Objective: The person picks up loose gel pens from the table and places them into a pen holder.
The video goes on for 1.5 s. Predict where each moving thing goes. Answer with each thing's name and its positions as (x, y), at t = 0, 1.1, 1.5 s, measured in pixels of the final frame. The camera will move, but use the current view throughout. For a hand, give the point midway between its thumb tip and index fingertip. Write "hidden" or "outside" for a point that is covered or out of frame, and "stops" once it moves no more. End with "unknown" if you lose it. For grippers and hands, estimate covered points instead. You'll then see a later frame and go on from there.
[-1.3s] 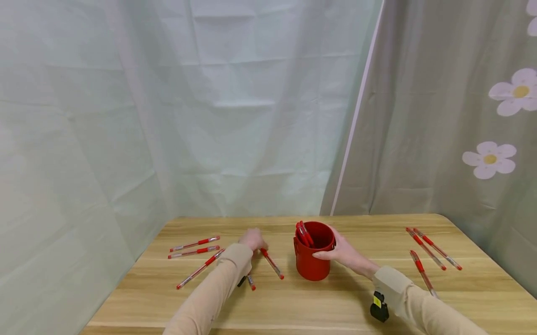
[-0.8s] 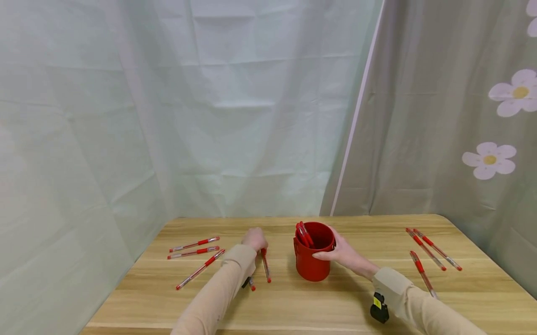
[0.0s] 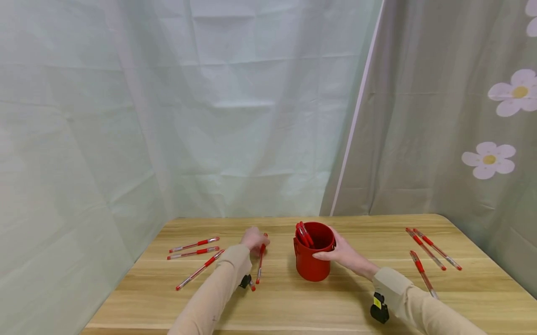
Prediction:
red gel pen: (261, 259) (265, 233) (270, 224)
left hand: (256, 245) (258, 219) (264, 209)

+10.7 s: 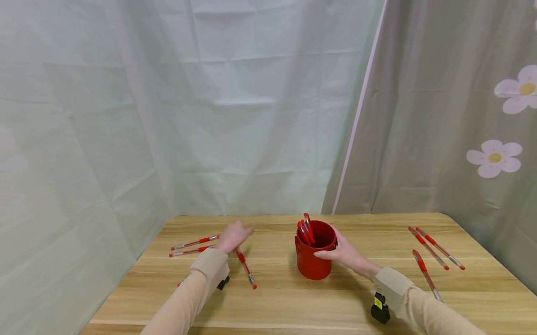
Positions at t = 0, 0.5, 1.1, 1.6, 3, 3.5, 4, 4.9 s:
red gel pen: (246, 267) (246, 267) (246, 267) (245, 266) (241, 272) (239, 265) (240, 257) (244, 244)
left hand: (240, 232) (234, 238) (234, 248) (234, 253) (237, 253) (239, 250) (239, 241) (239, 226)

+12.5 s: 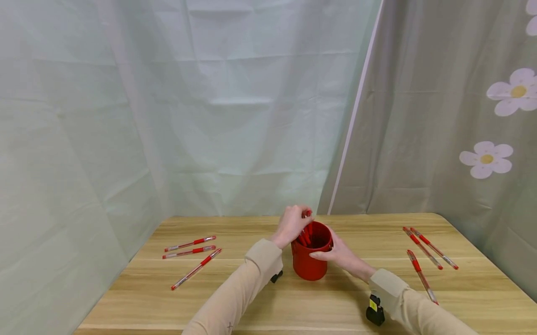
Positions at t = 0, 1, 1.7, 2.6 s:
left hand: (304, 219) (302, 217) (302, 204) (285, 203)

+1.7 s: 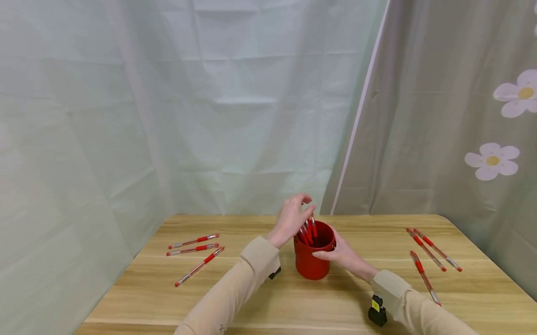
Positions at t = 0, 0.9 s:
left hand: (305, 204) (288, 203)

